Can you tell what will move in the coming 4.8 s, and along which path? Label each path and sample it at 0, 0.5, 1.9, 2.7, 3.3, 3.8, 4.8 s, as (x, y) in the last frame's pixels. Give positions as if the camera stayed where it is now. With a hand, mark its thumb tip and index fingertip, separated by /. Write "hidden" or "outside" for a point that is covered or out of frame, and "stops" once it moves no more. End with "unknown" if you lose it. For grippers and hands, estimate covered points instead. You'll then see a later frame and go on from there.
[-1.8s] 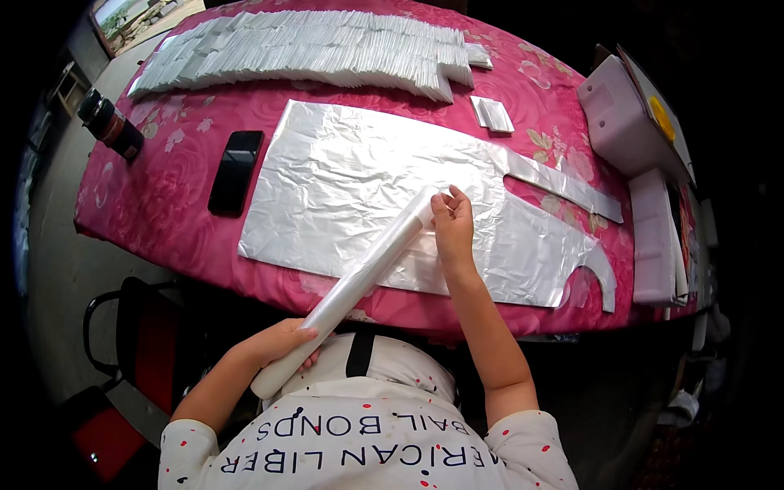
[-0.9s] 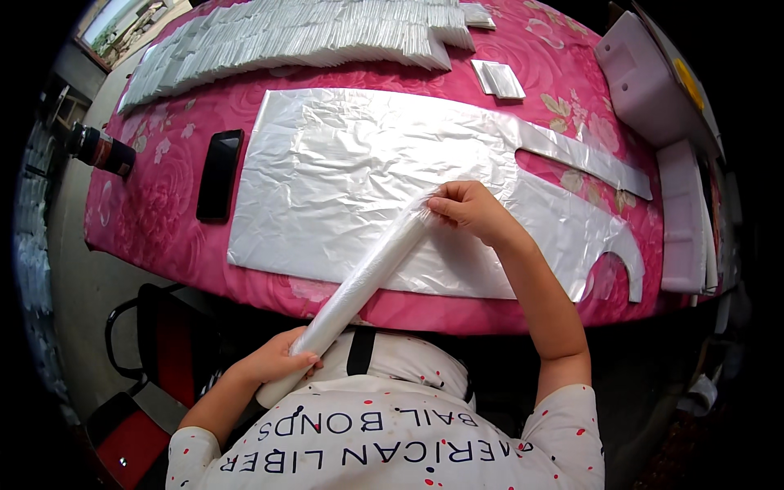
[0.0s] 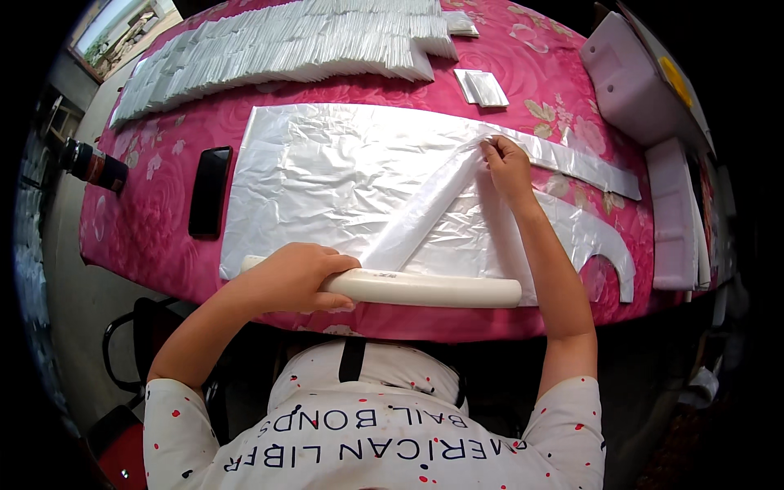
white plastic pipe: (381, 285) (400, 241) (484, 193) (426, 148) stops
thin white plastic apron: (425, 208) (412, 195) (411, 237) (408, 245) (410, 255) (413, 218) (411, 210)
left hand: (342, 308)/(355, 274) (385, 330)/(397, 273) (386, 343)/(409, 291) (395, 333)/(424, 308) (392, 337)/(413, 284) (400, 259)/(385, 205) (392, 243)/(407, 214)
right hand: (483, 144)/(481, 146) (460, 132)/(463, 126) (490, 213)/(492, 179) (435, 160)/(421, 130) (431, 285)/(412, 263) (425, 232)/(429, 241) (436, 232)/(418, 206)

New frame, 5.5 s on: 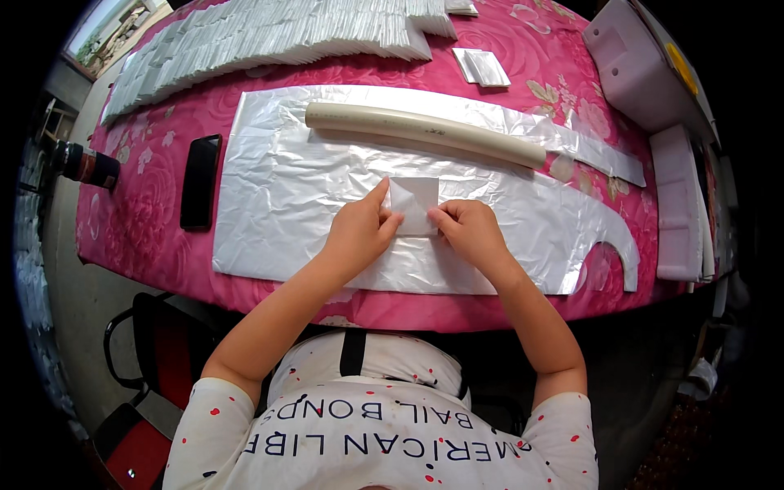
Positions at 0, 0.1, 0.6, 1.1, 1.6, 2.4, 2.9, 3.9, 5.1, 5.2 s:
white plastic pipe: (426, 130) (426, 130) (426, 130) (426, 130) (426, 130) (426, 130) (426, 130) (482, 224) (489, 200) (489, 200)
thin white plastic apron: (414, 206) (413, 204) (432, 207) (429, 201) (415, 190) (357, 241) (485, 75) (489, 65) stops
thin white plastic apron: (355, 184) (355, 184) (355, 184) (355, 184) (355, 184) (355, 184) (355, 184) (465, 193) (448, 204) (447, 205)
left hand: (399, 218)/(385, 179) (400, 213)/(380, 172) (432, 242)/(432, 188) (441, 254)/(423, 183) (335, 323)/(346, 306) (320, 315)/(316, 292) (328, 324)/(327, 305) (480, 298)/(493, 244) (427, 258)/(429, 256) (425, 257)/(428, 256)
right hand: (432, 212)/(433, 219) (430, 209)/(434, 221) (433, 205)/(438, 223) (442, 230)/(454, 221) (376, 209)/(391, 160) (371, 237)/(369, 229) (497, 74)/(512, 72) (606, 238)/(615, 225) (435, 311)/(427, 283) (435, 311)/(429, 285)

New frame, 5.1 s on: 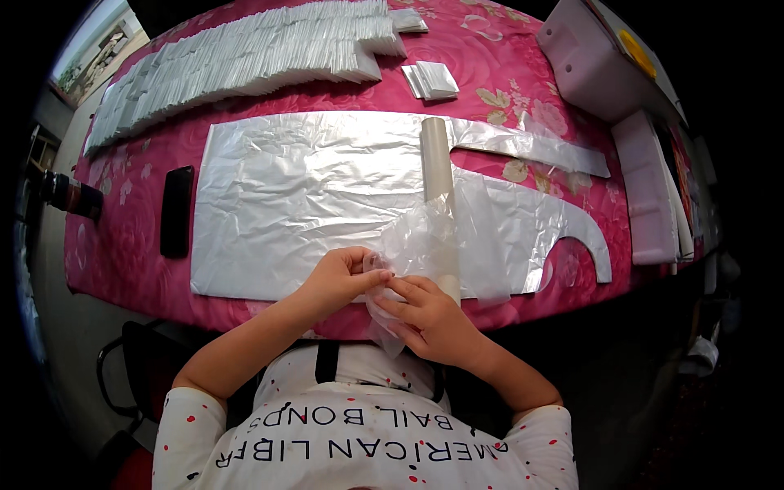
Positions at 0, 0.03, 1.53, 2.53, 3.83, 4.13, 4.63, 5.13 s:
white plastic pipe: (440, 208) (440, 208) (437, 235) (438, 240) (446, 240) (446, 241) (435, 241) (283, 232)
thin white plastic apron: (380, 214) (379, 215) (347, 211) (352, 205) (327, 195) (305, 195) (309, 199) (240, 219)
left hand: (384, 269)/(389, 267) (382, 268)/(388, 268) (248, 233)/(250, 221) (423, 254)/(424, 212) (426, 254)/(429, 212) (398, 177)/(406, 162) (346, 130)/(391, 150) (143, 272)/(190, 255)
right hand: (396, 318)/(383, 292) (395, 318)/(385, 293) (429, 341)/(444, 338) (439, 189)/(444, 216) (248, 248)/(243, 218) (410, 252)/(404, 225) (419, 262)/(413, 216) (273, 256)/(254, 224)

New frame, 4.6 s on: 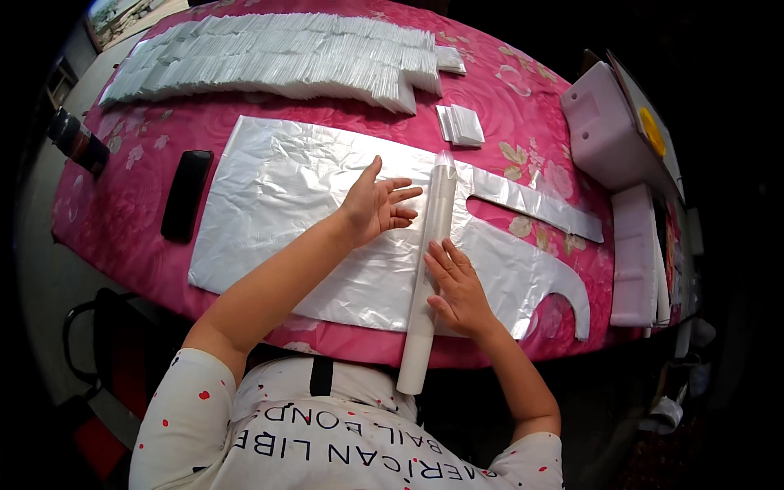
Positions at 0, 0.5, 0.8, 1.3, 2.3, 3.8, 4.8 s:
white plastic pipe: (431, 277) (285, 241) (249, 231) (245, 247) (291, 309) (336, 267) (381, 224)
thin white plastic apron: (337, 220) (266, 222) (244, 206) (233, 226) (312, 278) (372, 225) (363, 263)
left hand: (374, 156)/(409, 183) (139, 249)/(190, 243) (182, 303)/(192, 285) (209, 353)/(243, 328) (262, 364)/(274, 360) (357, 364)/(366, 311) (348, 356)/(378, 332)
right hand: (420, 296)/(422, 253) (282, 266)/(268, 230) (218, 231)/(208, 198) (231, 184)/(239, 171) (356, 213)/(360, 221) (376, 252)/(374, 225) (412, 240)/(399, 210)

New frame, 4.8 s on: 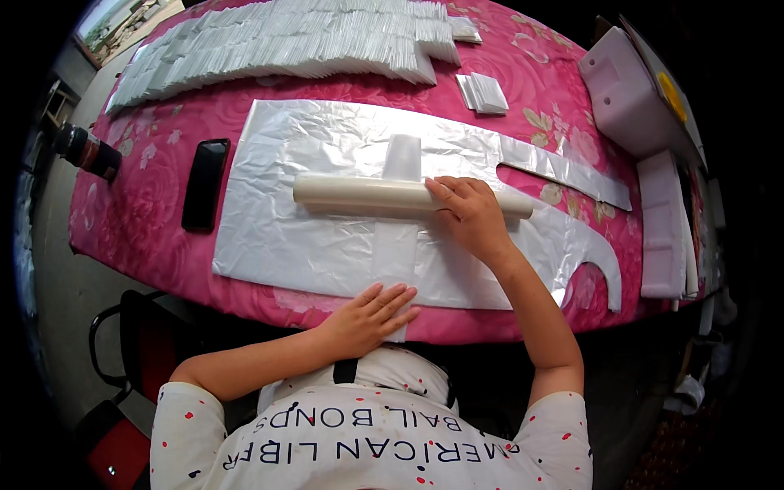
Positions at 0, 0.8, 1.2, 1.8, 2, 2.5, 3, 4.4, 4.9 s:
white plastic pipe: (413, 197) (410, 152) stops
thin white plastic apron: (396, 239) (394, 257) (399, 219) (400, 205) (402, 210) (391, 242) (390, 220) (309, 305) (476, 102)
left hand: (384, 336)/(414, 310) (375, 325)/(393, 280) (380, 261)/(375, 217) (392, 263)/(396, 219) (382, 247)/(396, 215) (370, 280)/(386, 248) (379, 228)/(360, 179) (305, 338)/(311, 330) (322, 330)/(324, 303)
right hand: (445, 212)/(430, 182) (414, 284)/(395, 262) (412, 243)/(412, 248) (415, 241)/(409, 207) (422, 232)/(405, 210) (414, 263)/(399, 253) (406, 224)/(413, 241) (284, 335)/(268, 301) (487, 118)/(484, 118)

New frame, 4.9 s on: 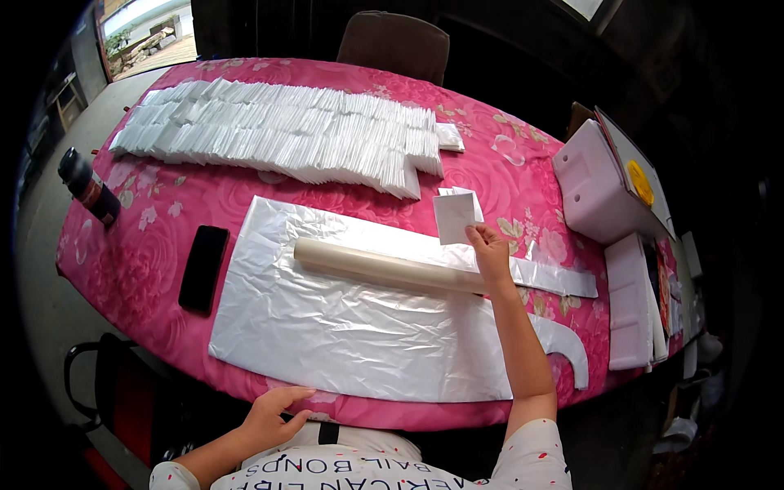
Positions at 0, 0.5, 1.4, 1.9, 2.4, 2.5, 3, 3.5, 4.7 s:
white plastic pipe: (393, 268) (393, 268) (434, 343) (442, 350) (452, 354) (447, 352) (437, 348) (445, 357) (445, 358)
thin white plastic apron: (456, 218) (475, 205) (486, 208) stops
thin white plastic apron: (380, 312) (380, 312) (380, 312) (400, 314) (377, 314) (355, 307) (347, 301) (346, 302) (355, 299)
left hand: (308, 415)/(311, 392) (306, 417)/(312, 395) (431, 403)/(442, 361) (441, 411)/(453, 374) (383, 363)/(385, 359) (334, 342)/(335, 340) (334, 315)/(350, 302) (427, 363)/(436, 328) (428, 365)/(436, 329)
right hand: (465, 232)/(462, 231) (470, 227)/(479, 216) (553, 341)/(563, 328) (548, 346)/(556, 347) (428, 428)/(440, 394) (435, 427)/(453, 399) (418, 436)/(428, 440) (423, 444)/(433, 447) (605, 261)/(599, 257)

